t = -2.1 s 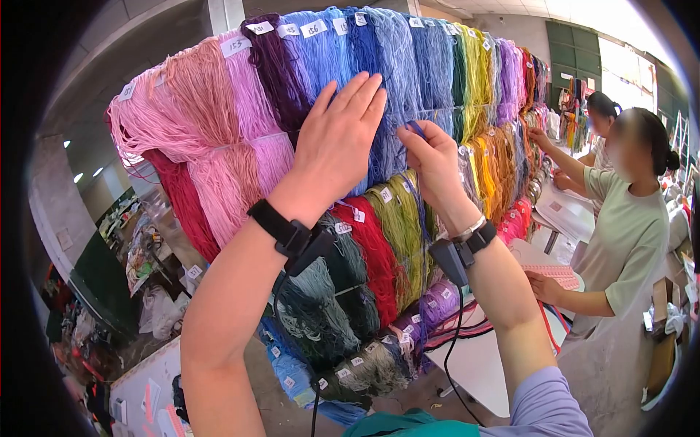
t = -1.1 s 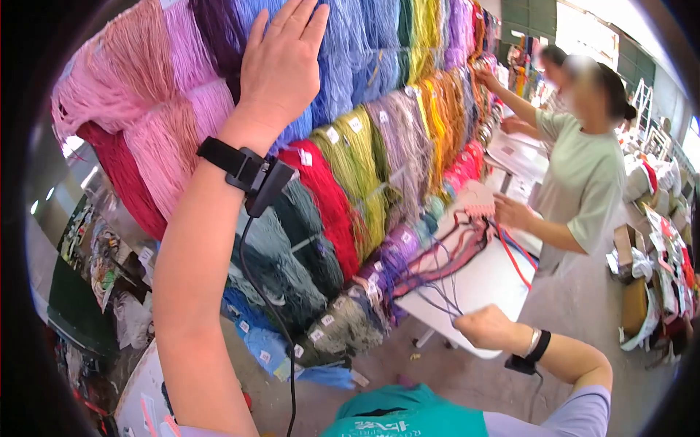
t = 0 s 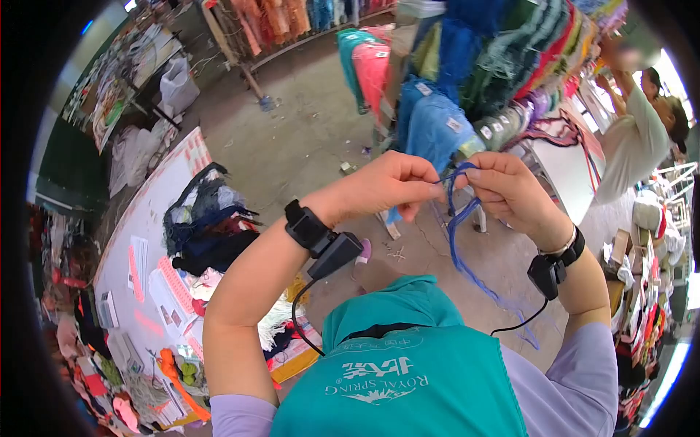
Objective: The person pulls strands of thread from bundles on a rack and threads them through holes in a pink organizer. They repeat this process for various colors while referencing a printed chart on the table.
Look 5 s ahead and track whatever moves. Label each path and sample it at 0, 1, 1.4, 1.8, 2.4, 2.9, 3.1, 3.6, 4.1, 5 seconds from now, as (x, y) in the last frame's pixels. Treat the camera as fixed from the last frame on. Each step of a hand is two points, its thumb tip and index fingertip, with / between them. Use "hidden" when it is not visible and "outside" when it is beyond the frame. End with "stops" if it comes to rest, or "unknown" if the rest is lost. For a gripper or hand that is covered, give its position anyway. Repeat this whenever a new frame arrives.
blue thread strands: (454, 229) (279, 36) (273, 11) outside outside outside outside outside outside (432, 8)
left hand: (435, 196)/(433, 199) (277, 40)/(280, 48) outside outside outside outside outside outside outside (450, 5)/(450, 7)
right hand: (471, 171)/(460, 184) (297, 7)/(292, 13) (279, 39)/(277, 46) (325, 77)/(330, 81) outside outside outside outside outside (452, 10)/(451, 12)

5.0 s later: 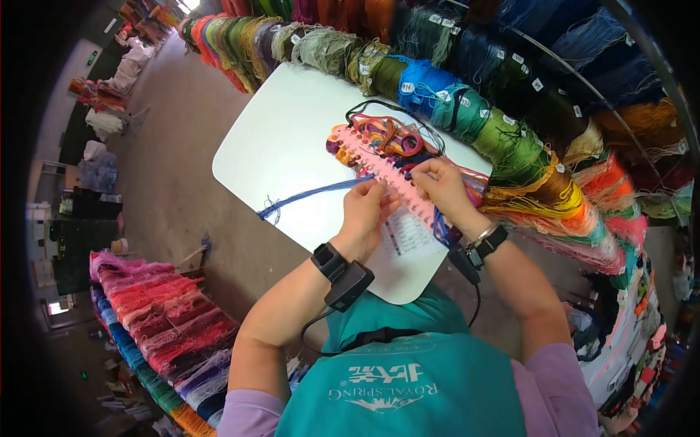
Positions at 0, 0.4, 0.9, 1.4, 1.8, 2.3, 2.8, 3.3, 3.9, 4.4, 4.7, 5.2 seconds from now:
blue thread strands: (440, 224) (474, 221) (409, 199) (384, 173) (379, 176) (354, 195) (351, 196) (354, 188) (360, 184) (288, 240) (318, 222) (350, 204)
pink thread organizer: (388, 175) (377, 179) (386, 190) (388, 193) (388, 192) (384, 203) (386, 207) (383, 201) (384, 201) (384, 201) (378, 196) (387, 181)
left hand: (385, 183)/(383, 183) (370, 177)/(367, 178) (381, 186)/(378, 184) (368, 182)/(373, 181) (369, 183)/(372, 187) (344, 201)/(346, 205) (344, 201)/(347, 204) (355, 188)/(365, 199) (363, 191)/(368, 191) (221, 276)/(229, 276) (305, 236)/(299, 232) (341, 228)/(334, 229)
right hand: (413, 175)/(413, 177) (468, 182)/(468, 186) (388, 165)/(387, 165) (378, 175)/(378, 172) (376, 179)/(375, 172) (373, 193)/(369, 182) (362, 197)/(366, 181) (360, 188)/(369, 180) (360, 182)/(366, 178) (364, 186)/(365, 179) (380, 201)/(380, 174) (386, 205)/(397, 164)

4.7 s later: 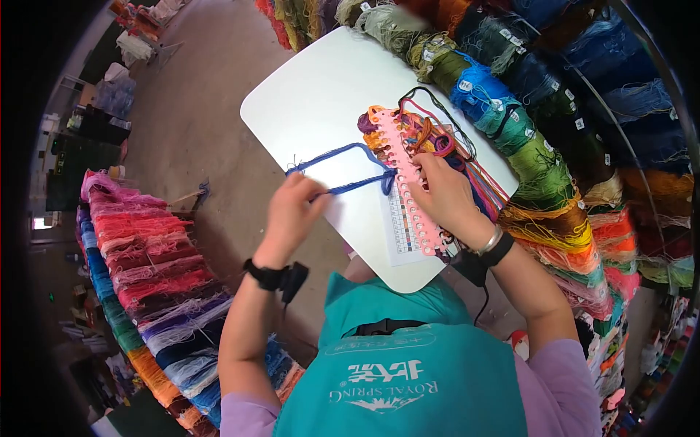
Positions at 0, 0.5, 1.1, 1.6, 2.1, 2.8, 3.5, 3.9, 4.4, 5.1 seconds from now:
blue thread strands: (352, 187) (391, 177) (359, 156) (359, 156) (356, 100) (384, 59) stops
blue thread strands: (332, 153) (332, 153) (332, 153) (332, 153) (360, 100) (360, 69) stops
pink thread organizer: (406, 180) (420, 168) (428, 153) (441, 161) (443, 166) (445, 164) (457, 135) (406, 168) (405, 166) (409, 162)
printed color chart: (402, 226) (402, 226) (402, 226) (413, 207) (411, 205) (404, 201) (354, 156) (353, 141) (352, 135) (355, 132)
left hand: (326, 200)/(321, 193) (367, 201)/(359, 200) (364, 199)/(380, 182) (381, 203)/(385, 171) (316, 84)/(312, 73) (383, 201)/(386, 159) (324, 167)/(331, 129) (321, 143)/(332, 115) (322, 171)/(334, 142) (324, 166)/(336, 136)
right hand: (413, 185)/(420, 159) (418, 190)/(439, 154) (427, 169)/(444, 139) (440, 176)/(456, 146) (439, 185)/(453, 152) (440, 184)/(455, 151) (436, 148)/(463, 121) (393, 175)/(415, 153) (393, 174)/(416, 153) (398, 169)/(419, 145)

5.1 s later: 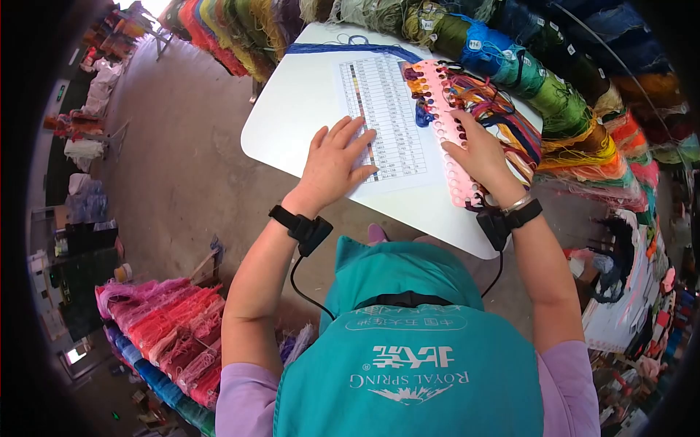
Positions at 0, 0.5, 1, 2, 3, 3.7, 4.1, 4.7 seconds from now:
pink thread organizer: (448, 133) (443, 133) (427, 124) (399, 122) stops
printed color chart: (383, 122) (378, 117) (372, 101) (352, 92) stops
left hand: (372, 169)/(371, 133) (364, 161)/(365, 125) (347, 139)/(359, 106) (297, 43)/(313, 24) unknown
right hand: (448, 145)/(456, 114) (444, 141)/(447, 109) (435, 126)/(431, 101) outside/(438, 4) outside outside outside outside

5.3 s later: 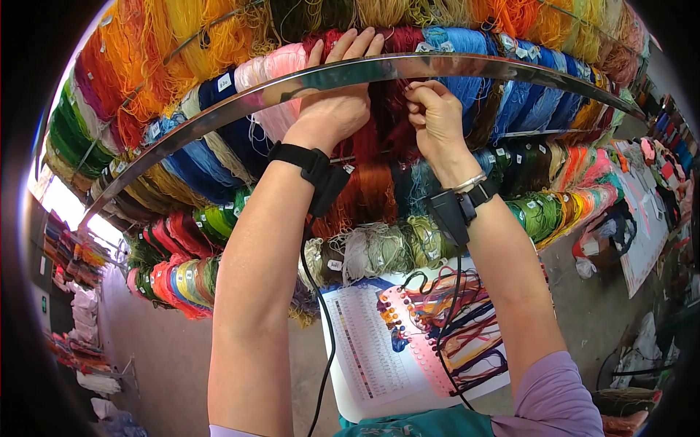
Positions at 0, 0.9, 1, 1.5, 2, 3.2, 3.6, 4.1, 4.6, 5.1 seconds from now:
dark red thread strands: (408, 90) (445, 209) (473, 209) (545, 323) (501, 333) (427, 373) (416, 357) (411, 328) (409, 328) (408, 337)
right hand: (408, 90)/(414, 87) (499, 291)/(499, 297) (542, 328)/(543, 331) (580, 340)/(577, 342) (535, 341)/(531, 344) (430, 424)/(407, 379) (419, 382)/(415, 370) (418, 341)/(418, 340) (415, 344)/(417, 342) (407, 346)/(412, 339)

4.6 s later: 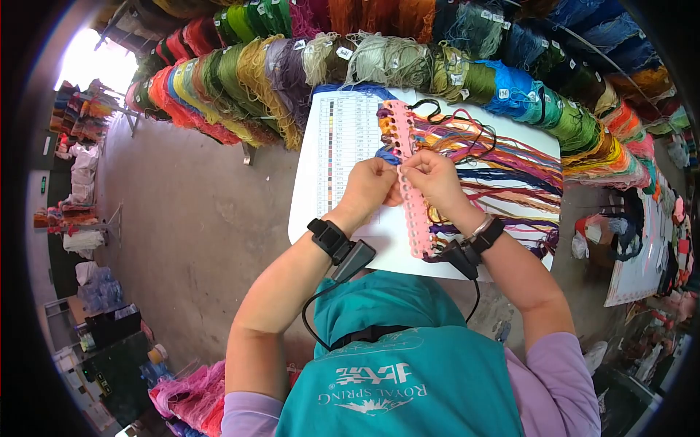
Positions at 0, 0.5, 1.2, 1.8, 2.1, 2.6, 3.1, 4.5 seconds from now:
pink thread organizer: (410, 180) (408, 185) (407, 180) (386, 164) (330, 127) stops
dark red thread strands: (400, 168) (397, 177) (361, 168) (331, 182) stops
left hand: (394, 170)/(397, 175) (390, 172)/(394, 183) (327, 154)/(317, 164) (174, 99)/(177, 95) (178, 45)/(180, 33) (195, 32)/(202, 16) (194, 33)/(200, 17) unknown
right hand: (403, 170)/(406, 170) (393, 171)/(401, 167) (396, 165)/(405, 159) (356, 151)/(360, 150) (196, 84)/(200, 86) (198, 34)/(202, 32) (205, 32)/(205, 31) (205, 28)/(206, 28)

